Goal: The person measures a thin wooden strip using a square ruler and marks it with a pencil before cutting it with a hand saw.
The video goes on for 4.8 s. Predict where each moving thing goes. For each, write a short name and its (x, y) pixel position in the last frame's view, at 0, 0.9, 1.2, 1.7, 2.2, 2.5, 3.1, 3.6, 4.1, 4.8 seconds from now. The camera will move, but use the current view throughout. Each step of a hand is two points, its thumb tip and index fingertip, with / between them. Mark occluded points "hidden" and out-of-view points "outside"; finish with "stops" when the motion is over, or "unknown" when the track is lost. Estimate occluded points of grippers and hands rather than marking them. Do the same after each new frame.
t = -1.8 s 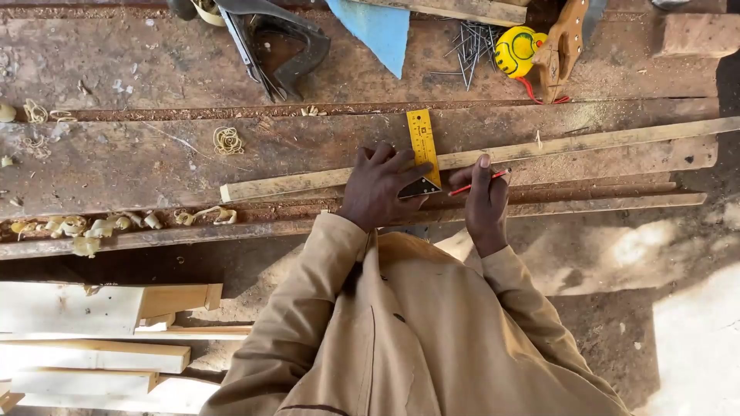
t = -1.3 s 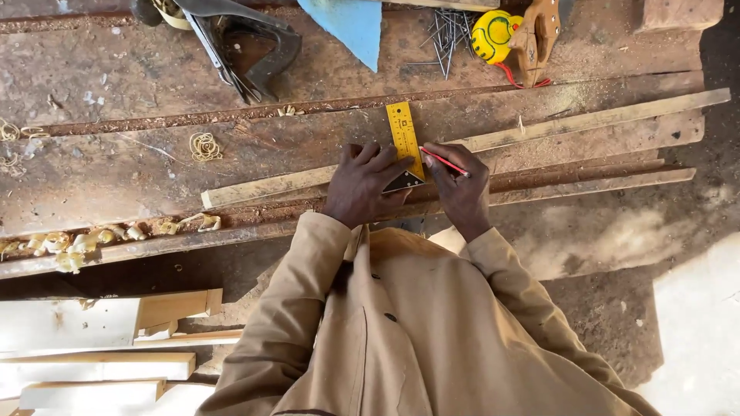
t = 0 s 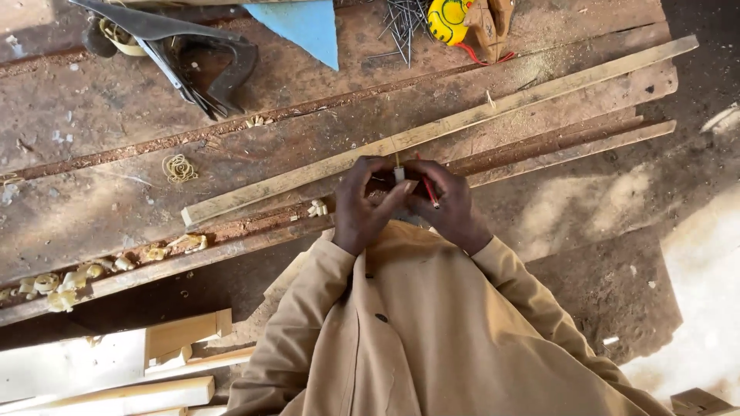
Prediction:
yellow try square with black handle: (399, 173) (399, 146) (401, 143) (400, 143) (401, 143) (400, 145) (404, 144) (369, 43) stops
red pencil: (429, 188) (432, 179) (434, 175) (438, 173) (439, 167) (437, 167) (425, 166) (366, 42) (339, 37) (339, 37)
long thin wooden strip: (449, 125) (465, 138) (464, 134) (470, 131) (468, 132) (465, 133) (465, 132) (467, 140) (541, 98) (564, 75)
hand saw with wooden handle: (491, 23) (491, 23) (491, 23) (491, 23) (491, 23) (491, 23) (491, 23) (491, 23) outside (685, 78)
left hand: (405, 182)/(392, 164) (391, 177)/(394, 162) (397, 175)/(394, 163) (390, 172)/(390, 164) (387, 171)/(390, 165) (389, 171)/(389, 165) (394, 171)/(392, 160) (389, 174)/(390, 155) (467, 136)/(466, 120) (521, 101)/(554, 56)
right hand: (399, 198)/(405, 164) (405, 189)/(415, 161) (404, 191)/(418, 159) (417, 177)/(426, 148) (429, 159)/(424, 152) (425, 159)/(420, 154) (424, 159)/(412, 152) (408, 62)/(389, 16) (557, 17)/outside (608, 201)/(628, 186)

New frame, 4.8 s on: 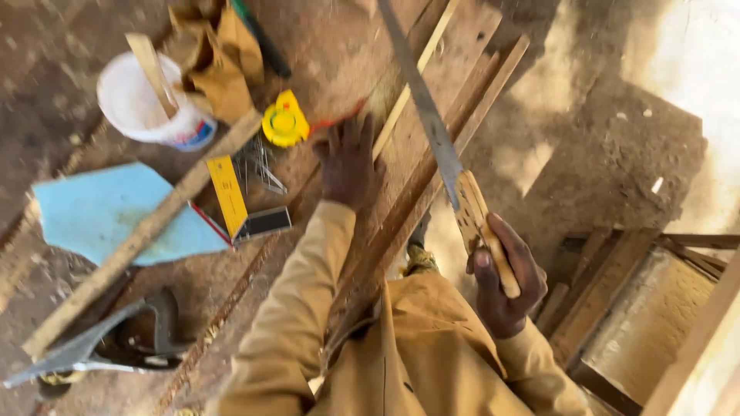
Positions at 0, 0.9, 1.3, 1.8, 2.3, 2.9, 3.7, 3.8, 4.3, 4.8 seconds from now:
long thin wooden strip: (390, 124) (381, 157) stops
hand saw with wooden handle: (442, 144) (437, 248) (438, 237) (433, 232) (428, 211) (438, 247) (431, 207) (426, 196) (434, 249) (428, 243)
left hand: (378, 164)/(368, 123) (380, 169)/(384, 134) stops
right hand: (480, 255)/(488, 222) (491, 339)/(485, 306) (499, 327)/(489, 298) (487, 314)/(479, 287) (479, 283)/(473, 257) (492, 329)/(486, 304) (474, 273)/(468, 249) (466, 256)/(462, 233) (482, 333)/(478, 310) (470, 326)/(467, 300)

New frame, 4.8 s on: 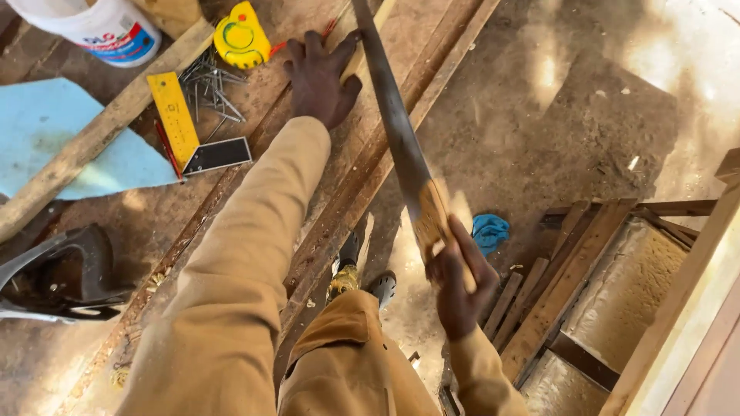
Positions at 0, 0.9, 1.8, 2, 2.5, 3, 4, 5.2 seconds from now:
long thin wooden strip: (353, 64) (353, 66) (346, 78) (344, 77) (348, 83) (354, 81) (347, 68) (352, 87)
hand saw with wooden handle: (404, 144) (386, 85) (371, 87) (384, 151) (390, 126) (386, 92) (381, 79) (380, 90)
left hand: (349, 81)/(354, 35) (349, 81)/(354, 36) (343, 95)/(309, 74) (343, 94)/(310, 75) (346, 100)/(317, 77) (346, 105)/(320, 80) (346, 100)/(318, 77) (346, 103)/(320, 72)
right hand: (451, 240)/(448, 215) (431, 166)/(419, 173) (407, 172)/(413, 138) (424, 247)/(434, 210) (420, 221)/(428, 183) (410, 174)/(418, 139) (406, 162)/(410, 128) (395, 146)/(401, 112)

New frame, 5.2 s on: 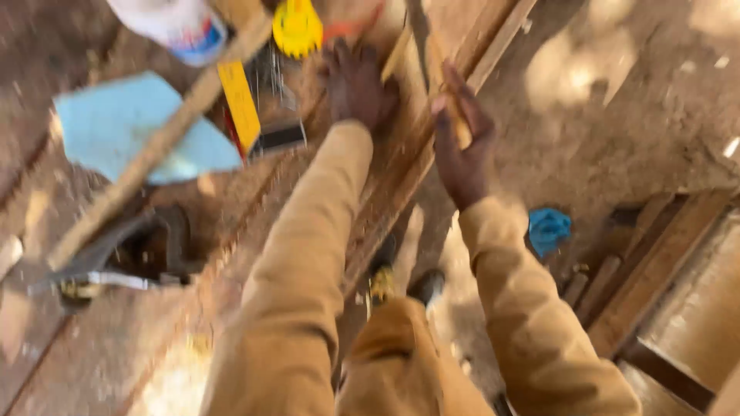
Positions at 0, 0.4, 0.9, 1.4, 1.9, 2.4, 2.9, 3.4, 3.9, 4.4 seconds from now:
long thin wooden strip: (395, 55) (393, 48) (391, 55) (389, 45) (391, 44) (391, 45) (395, 38) (399, 49) stops
hand saw with wooden handle: (423, 40) (431, 85) (416, 47) (427, 53) (434, 84) (447, 125) (460, 147) (468, 149) (461, 105) (457, 49)
left hand: (389, 72)/(363, 42) (387, 69)/(360, 51) (386, 69)/(361, 48) (387, 75)/(362, 49) (386, 66)/(360, 48) (386, 67)/(360, 44) (389, 69)/(365, 47) (390, 74)/(368, 52) (392, 73)/(371, 51) (393, 74)/(374, 53)
right hand: (439, 99)/(446, 65) (467, 188)/(472, 151) (449, 126)/(452, 90) (459, 139)/(461, 106) (472, 181)/(479, 150) (493, 247)/(498, 216) (503, 281)/(509, 249) (502, 263)/(506, 231) (487, 208)/(489, 173) (473, 152)/(479, 119)

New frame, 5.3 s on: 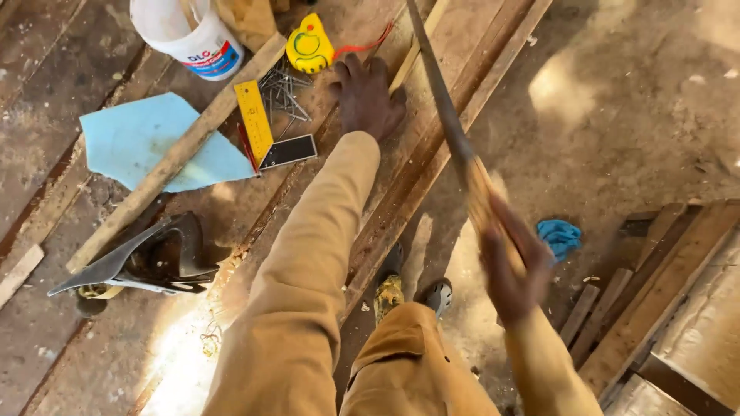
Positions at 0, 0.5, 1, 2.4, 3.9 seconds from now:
long thin wooden strip: (405, 68) (405, 58) (403, 66) (411, 52) (401, 78)
hand saw with wooden handle: (451, 121) (466, 156) (462, 146) (473, 83) (487, 198)
right hand: (494, 223)/(498, 194) (508, 272)/(514, 238) (502, 264)/(507, 234) (492, 181)/(494, 153) (526, 317)/(531, 282)

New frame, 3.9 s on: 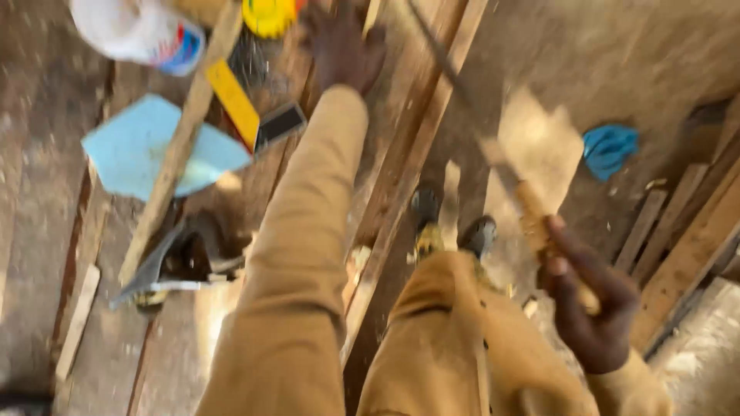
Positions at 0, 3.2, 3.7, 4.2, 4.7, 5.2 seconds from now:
hand saw with wooden handle: (486, 133) (445, 39) (449, 70) (457, 86) (485, 128) (496, 144)
right hand: (550, 262)/(552, 221) (465, 92)/(460, 73) (470, 125)/(467, 95) (495, 149)/(494, 115) (534, 221)/(534, 186) (552, 248)/(549, 211)

